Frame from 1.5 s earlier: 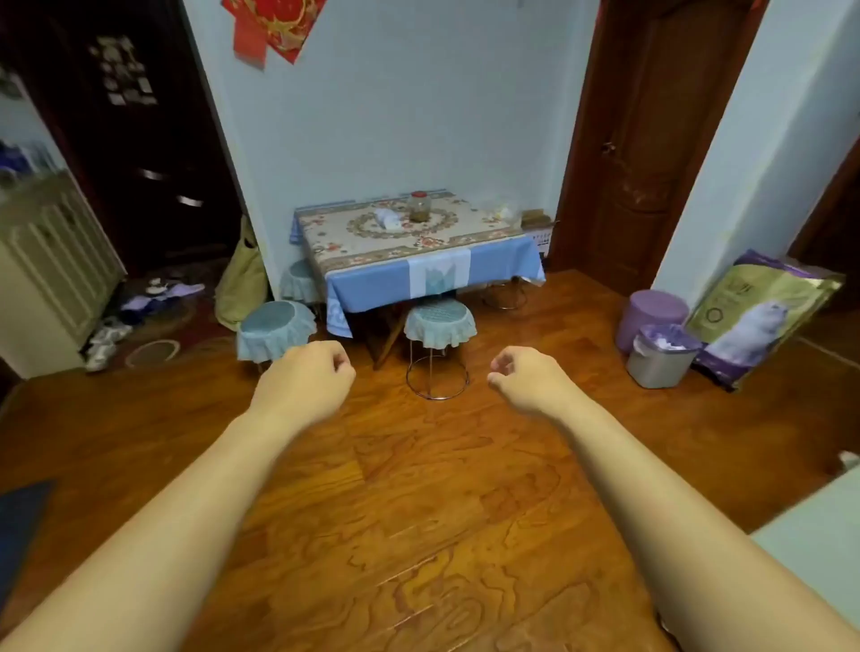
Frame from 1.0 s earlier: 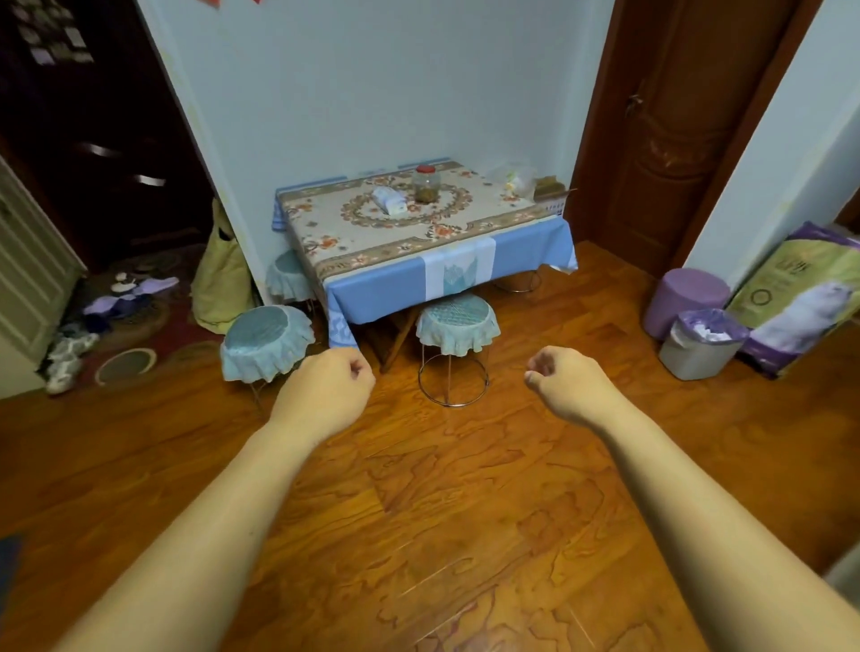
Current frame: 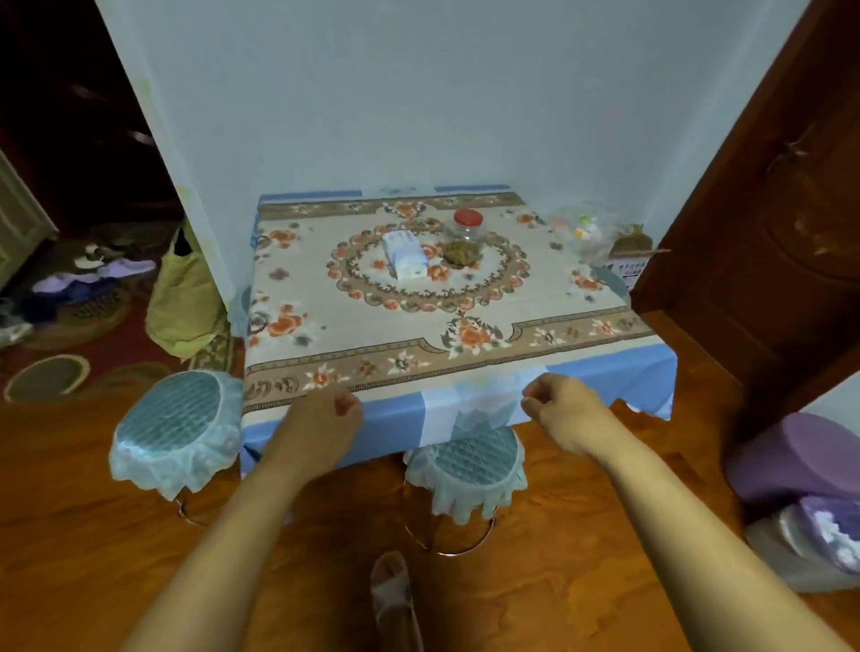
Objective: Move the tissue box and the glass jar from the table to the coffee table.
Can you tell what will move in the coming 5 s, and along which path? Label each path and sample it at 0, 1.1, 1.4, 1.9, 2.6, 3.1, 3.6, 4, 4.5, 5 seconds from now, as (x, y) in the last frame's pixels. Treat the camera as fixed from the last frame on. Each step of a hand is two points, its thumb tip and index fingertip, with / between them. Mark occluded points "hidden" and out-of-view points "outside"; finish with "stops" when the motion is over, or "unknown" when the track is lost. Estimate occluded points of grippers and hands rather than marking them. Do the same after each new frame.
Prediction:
blue and white tissue pack: (406, 254) (406, 239) (408, 249) (396, 279) (390, 301) (403, 308) (586, 401) outside hidden hidden
glass jar with red lid: (464, 239) (464, 239) (464, 239) (462, 241) (470, 245) (503, 340) (688, 529) outside hidden hidden
left hand: (354, 403)/(353, 423) (435, 252)/(402, 237) (436, 258)/(395, 247) (427, 293)/(387, 268) (418, 312)/(377, 291) (416, 333)/(388, 294) (582, 434)/(582, 377) outside unknown
right hand: (520, 394)/(523, 394) (542, 254)/(539, 258) (525, 255)/(523, 259) (455, 216)/(459, 204) (472, 213)/(482, 209) (516, 296)/(535, 300) (741, 492)/(796, 518) unknown

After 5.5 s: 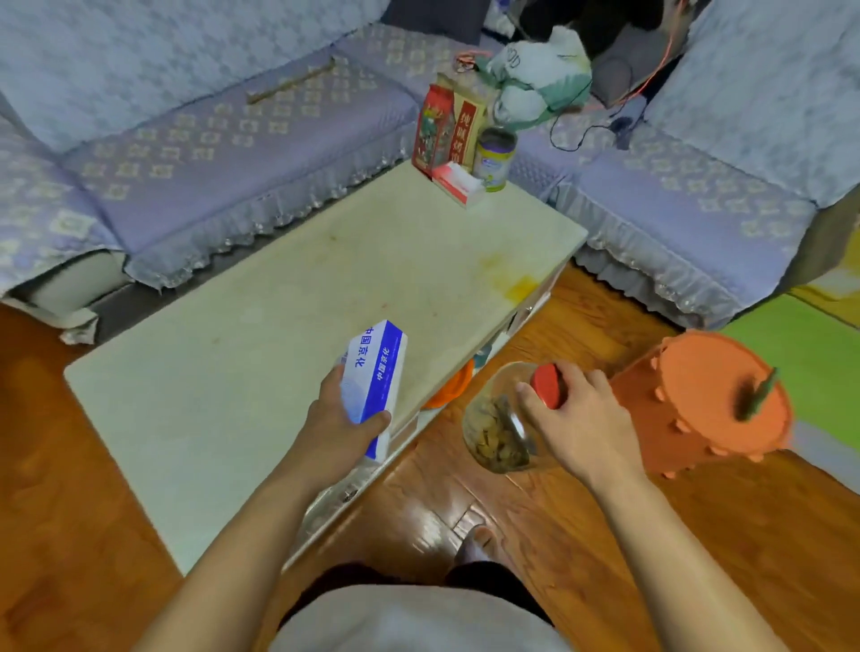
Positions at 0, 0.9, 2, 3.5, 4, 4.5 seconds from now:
blue and white tissue pack: (372, 380) (468, 169) (504, 146) (501, 188) (525, 170) hidden
glass jar with red lid: (509, 418) (560, 218) (518, 178) (524, 177) (524, 177) hidden
left hand: (384, 407)/(345, 351) (472, 198)/(427, 187) (499, 212)/(460, 208) (493, 235)/(464, 232) (484, 268)/(481, 277) outside
right hand: (519, 378)/(548, 358) (560, 185)/(576, 179) (514, 177)/(522, 159) (501, 219)/(521, 214) (494, 241)/(491, 241) (417, 611)/(404, 602)

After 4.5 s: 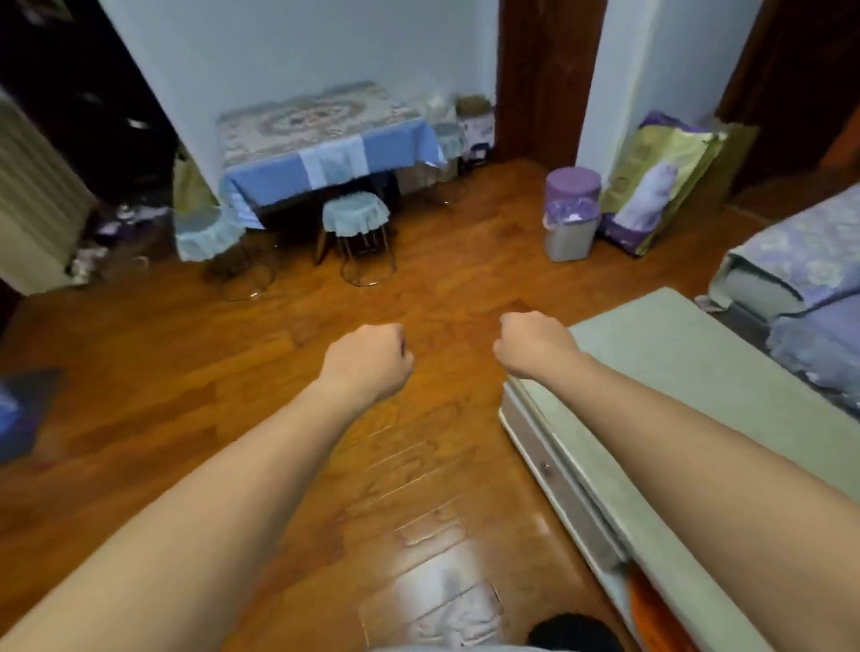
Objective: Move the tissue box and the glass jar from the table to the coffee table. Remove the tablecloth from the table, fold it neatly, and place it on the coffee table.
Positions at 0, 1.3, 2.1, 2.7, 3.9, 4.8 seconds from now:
left hand: (405, 344)/(401, 352) (242, 148)/(245, 152) (260, 138)/(263, 138) (254, 164)/(247, 162) (256, 164)/(262, 147) (244, 152)/(244, 151)
right hand: (505, 338)/(507, 343) (302, 147)/(305, 153) (307, 125)/(308, 128) (303, 151)/(306, 143) (297, 148)/(303, 144) (281, 151)/(282, 141)

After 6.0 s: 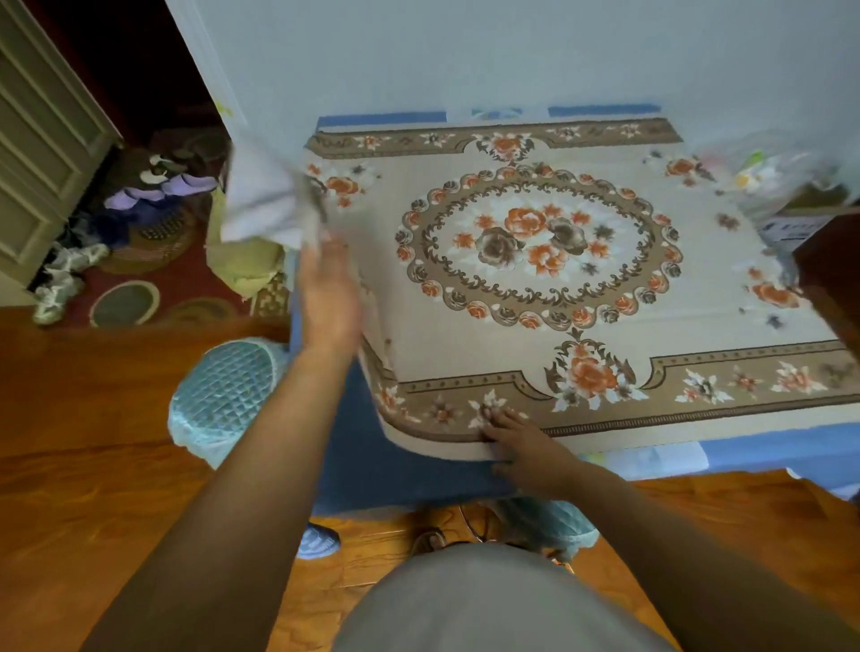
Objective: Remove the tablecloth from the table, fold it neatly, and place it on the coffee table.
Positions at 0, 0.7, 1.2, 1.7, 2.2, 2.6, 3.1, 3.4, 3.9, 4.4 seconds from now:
floral tablecloth with white backing: (535, 245) (568, 263) (556, 266) (563, 268) (535, 283) (537, 307) (559, 380) (646, 513) hidden hidden
left hand: (342, 227)/(342, 220) (554, 459)/(552, 418) (545, 493)/(550, 448) (576, 468)/(577, 432) (457, 453)/(422, 423) (436, 451)/(412, 443) (423, 432)/(421, 424) (581, 608)/(603, 609) unknown
right hand: (487, 460)/(478, 426) (780, 440)/(777, 431) outside/(838, 385) (726, 350)/(707, 337) (747, 378)/(765, 384) (741, 458)/(742, 467) outside outside unknown

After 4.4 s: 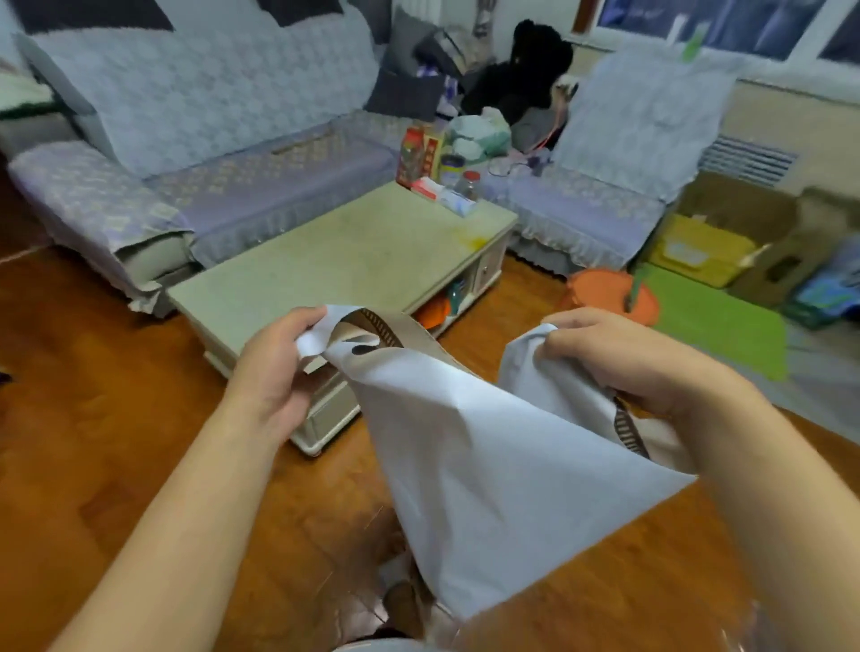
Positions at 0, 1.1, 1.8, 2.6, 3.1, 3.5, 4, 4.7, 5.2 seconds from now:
floral tablecloth with white backing: (484, 450) outside (355, 242) (359, 257) (359, 261) (360, 263) (366, 236) (341, 198) (324, 181)
left hand: (327, 315)/(344, 315) outside (320, 313)/(327, 323) (378, 338)/(361, 330) (375, 348)/(358, 332) (366, 353)/(358, 334) (355, 299)/(357, 290) (287, 242)/(288, 244) (304, 205)/(255, 198)
right hand: (548, 352)/(545, 365) outside (430, 245)/(434, 250) (387, 301)/(379, 285) (407, 296)/(394, 290) (446, 272)/(446, 271) (388, 250)/(394, 269) (328, 231)/(327, 245) (259, 208)/(264, 218)

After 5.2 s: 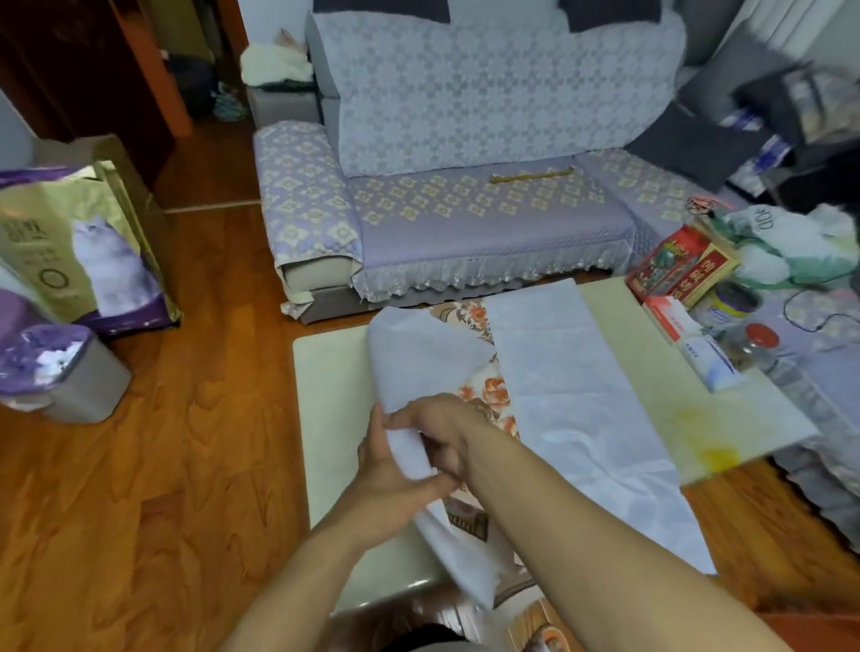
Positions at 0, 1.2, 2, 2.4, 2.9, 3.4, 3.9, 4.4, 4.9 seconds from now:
floral tablecloth with white backing: (517, 417) (604, 539) outside outside outside (700, 559) (641, 601) (613, 574) (715, 160)
left hand: (454, 471)/(386, 398) (581, 480)/(594, 542) outside unknown
right hand: (382, 425)/(386, 430) (464, 529)/(446, 490) outside unknown

